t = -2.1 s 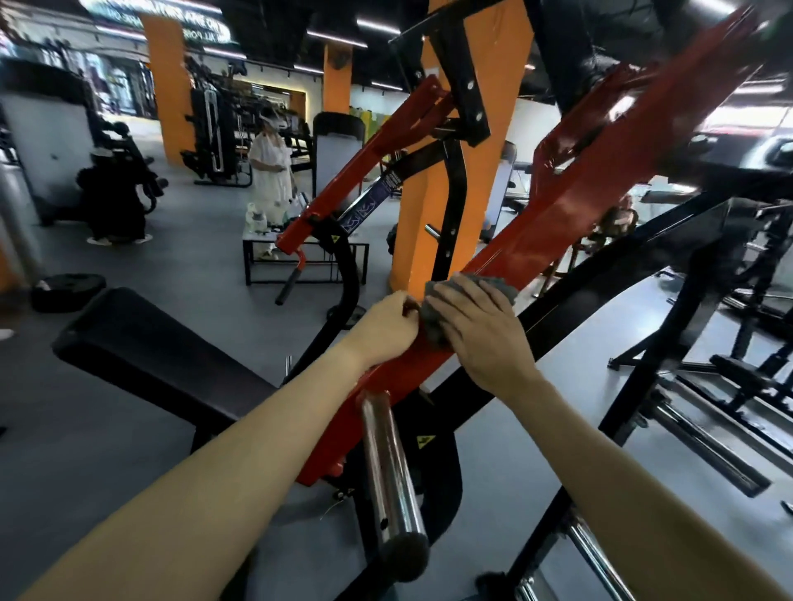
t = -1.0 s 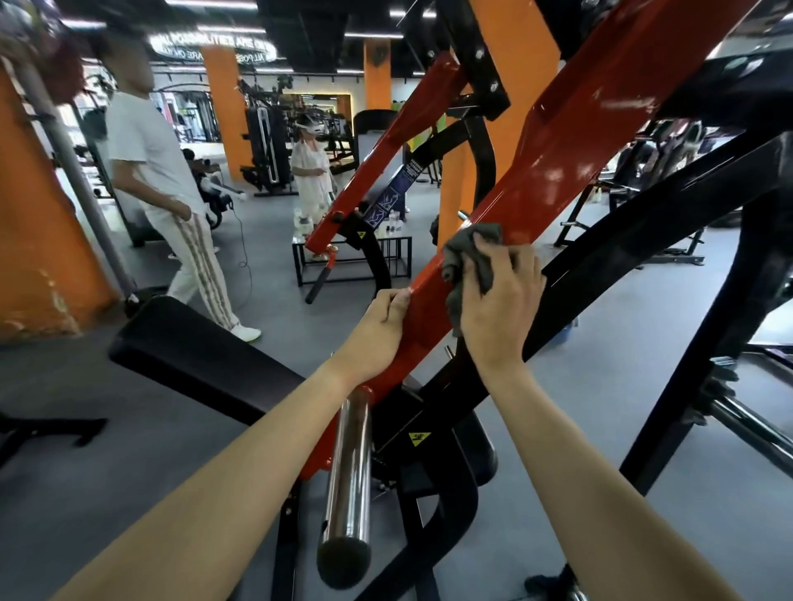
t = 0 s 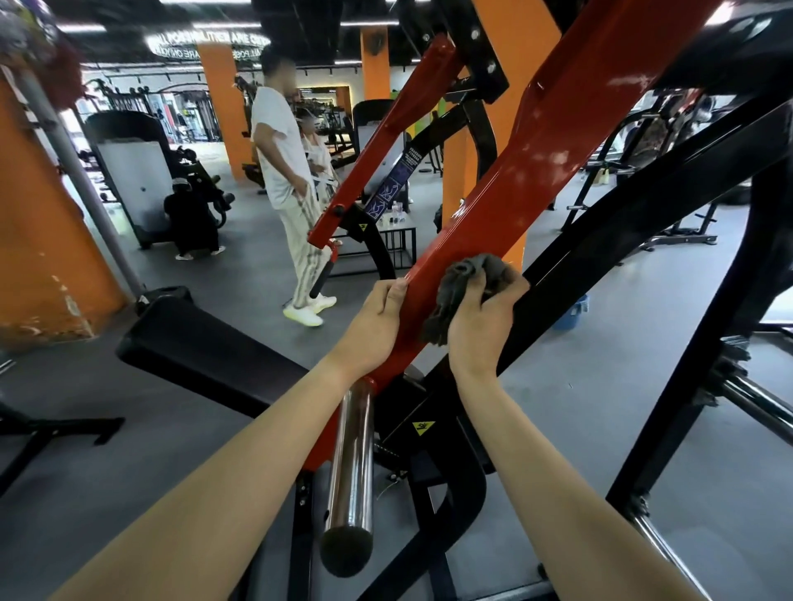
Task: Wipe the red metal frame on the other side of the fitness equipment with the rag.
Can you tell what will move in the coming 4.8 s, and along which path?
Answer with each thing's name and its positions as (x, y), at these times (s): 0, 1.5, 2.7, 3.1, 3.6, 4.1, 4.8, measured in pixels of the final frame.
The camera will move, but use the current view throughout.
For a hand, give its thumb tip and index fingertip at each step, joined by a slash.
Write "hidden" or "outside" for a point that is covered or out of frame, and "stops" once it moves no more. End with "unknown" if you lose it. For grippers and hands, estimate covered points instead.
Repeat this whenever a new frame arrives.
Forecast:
dark gray rag: (463, 290) (434, 335) (419, 351) (402, 358) (351, 353) (313, 360) (339, 392)
left hand: (400, 277)/(411, 296) (400, 278)/(410, 289) (398, 283)/(408, 297) (373, 303)/(388, 323) (351, 314)/(369, 333) (317, 321)/(330, 352) (323, 350)/(333, 355)
right hand: (477, 277)/(492, 272) (419, 319)/(455, 300) (396, 337)/(438, 316) (378, 339)/(423, 337) (354, 350)/(360, 337) (309, 380)/(307, 383) (341, 377)/(343, 373)

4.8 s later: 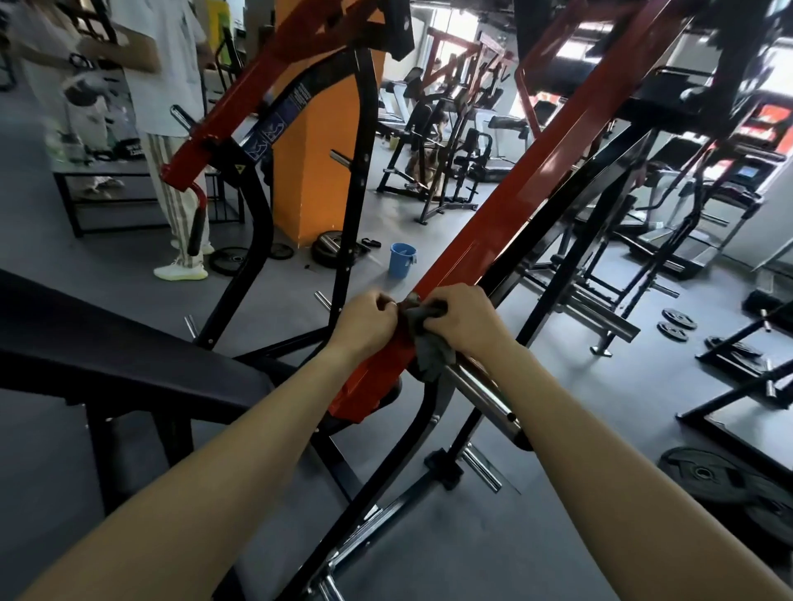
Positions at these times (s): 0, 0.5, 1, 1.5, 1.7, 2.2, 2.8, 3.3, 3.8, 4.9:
dark gray rag: (426, 335) (440, 331) (445, 330) (432, 325) (411, 325) (376, 326) (359, 344) (352, 373) (345, 366) (387, 374)
left hand: (393, 300)/(395, 304) (416, 311)/(398, 306) (416, 309)/(399, 303) (415, 311)/(398, 307) (391, 304)/(390, 315) (355, 298)/(369, 320) (340, 314)/(351, 338) (343, 318)/(355, 343) (329, 314)/(351, 347) (383, 338)/(376, 354)
right hand: (430, 321)/(424, 317) (459, 314)/(451, 313) (455, 320)/(452, 324) (450, 319)/(445, 316) (421, 324)/(418, 322) (381, 337)/(375, 325) (373, 353)/(368, 348) (355, 384)/(342, 365) (357, 376)/(348, 363) (364, 400)/(388, 362)

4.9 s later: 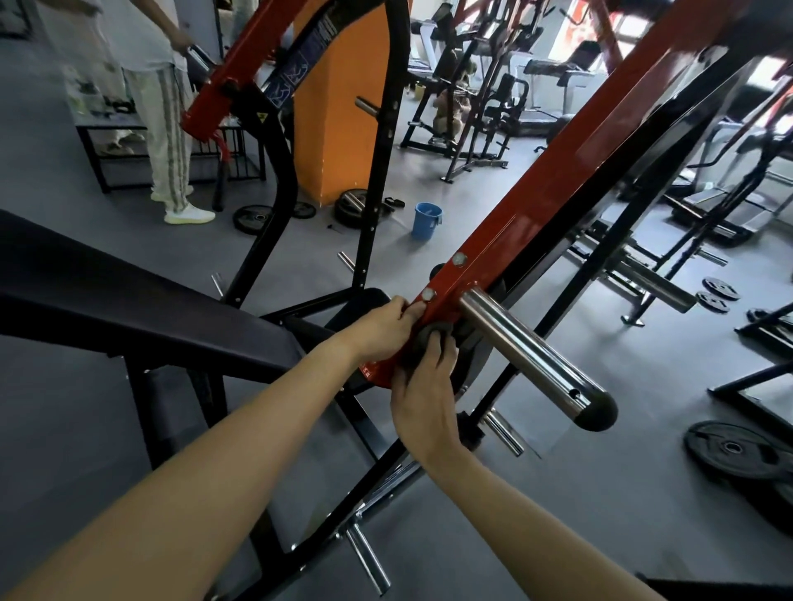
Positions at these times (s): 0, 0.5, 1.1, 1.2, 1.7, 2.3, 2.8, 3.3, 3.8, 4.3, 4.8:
dark gray rag: (429, 340) (417, 351) (437, 332) (432, 336) (411, 359) (379, 333) (376, 334) (373, 335) (370, 336) (402, 327) (405, 346)
left hand: (424, 301)/(415, 318) (424, 300)/(414, 318) (419, 308)/(415, 319) (416, 311)/(416, 317) (361, 323)/(377, 342) (350, 322)/(368, 335) (344, 345)/(348, 363) (335, 337)/(342, 352) (351, 326)/(356, 342) (374, 340)/(380, 330) (387, 365)/(404, 343)
right hand: (403, 365)/(430, 327) (404, 376)/(416, 345) (432, 346)/(439, 327) (426, 347)/(432, 330) (418, 363)/(416, 354) (381, 354)/(376, 334) (365, 328)/(383, 330) (361, 323)/(389, 335) (367, 336)/(383, 343) (406, 352)/(396, 343) (411, 361)/(414, 346)

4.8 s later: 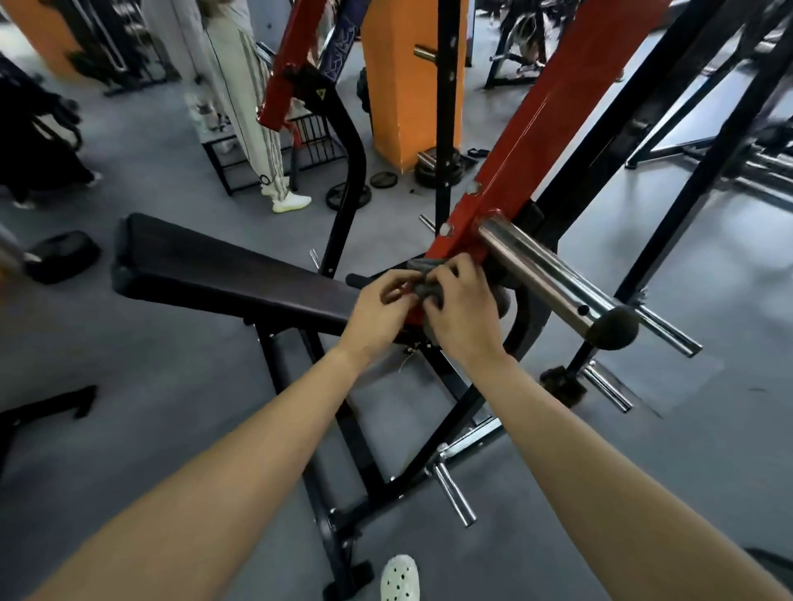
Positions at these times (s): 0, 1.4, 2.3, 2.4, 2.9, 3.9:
dark gray rag: (425, 283) (413, 330) (411, 332) (411, 334) (402, 280) (419, 267)
left hand: (408, 302)/(422, 279) (418, 296)/(417, 276) (418, 296)/(414, 277) (417, 298)/(415, 278) (382, 255)/(385, 258) (356, 267)/(361, 272)
right hand: (433, 297)/(435, 283) (435, 327)/(429, 312) (431, 322)/(422, 312) (430, 320)/(427, 316) (400, 294)/(407, 285) (378, 307)/(409, 307)

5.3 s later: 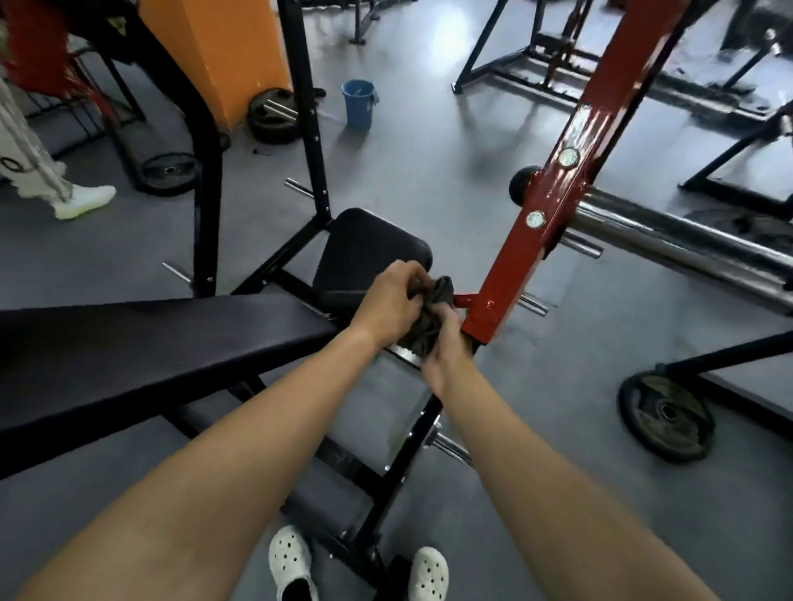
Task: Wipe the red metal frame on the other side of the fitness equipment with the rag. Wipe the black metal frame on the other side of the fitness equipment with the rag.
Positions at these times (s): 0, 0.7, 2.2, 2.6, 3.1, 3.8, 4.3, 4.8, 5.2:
dark gray rag: (428, 315) (474, 299) (475, 314) (451, 373) (488, 342) (550, 273) (542, 298) (605, 281) (779, 171)
left hand: (416, 294)/(428, 284) (467, 288)/(479, 285) (475, 305)/(479, 299) (446, 326)/(438, 331) (499, 281)/(492, 310) (515, 276)/(492, 306) (519, 275)/(490, 311) (572, 199)/(561, 215) outside
right hand: (427, 305)/(424, 297) (456, 302)/(454, 306) (469, 340)/(457, 348) (474, 355)/(469, 374) (511, 306)/(490, 322) (551, 267)/(542, 248) (544, 291)/(540, 293) (667, 225)/(630, 247) outside/(788, 128)

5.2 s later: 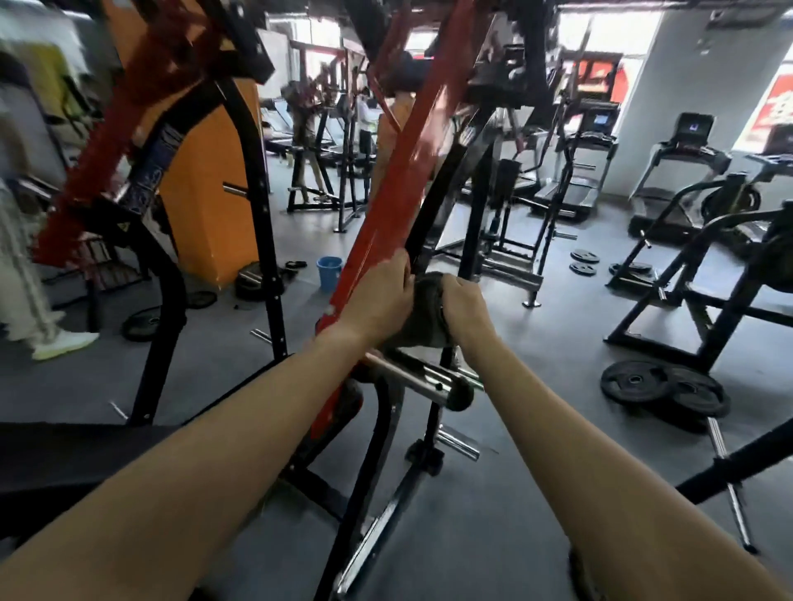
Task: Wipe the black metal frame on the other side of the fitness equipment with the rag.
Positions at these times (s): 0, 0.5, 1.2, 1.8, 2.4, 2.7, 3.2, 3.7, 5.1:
dark gray rag: (424, 312) (499, 250) (503, 142) (500, 108) (492, 111) (492, 111) (492, 122) (488, 142) (482, 171)
left hand: (418, 269)/(416, 276) (484, 220)/(481, 227) (497, 136)/(492, 143) (464, 128)/(456, 137) (465, 132)/(454, 143) stops
right hand: (449, 275)/(430, 290) (510, 222)/(498, 237) (509, 133)/(499, 139) (486, 123)/(470, 123) (473, 126)/(464, 133) (471, 126)/(461, 131) (479, 142)/(470, 129) (482, 152)/(483, 137) (486, 146)/(471, 141)

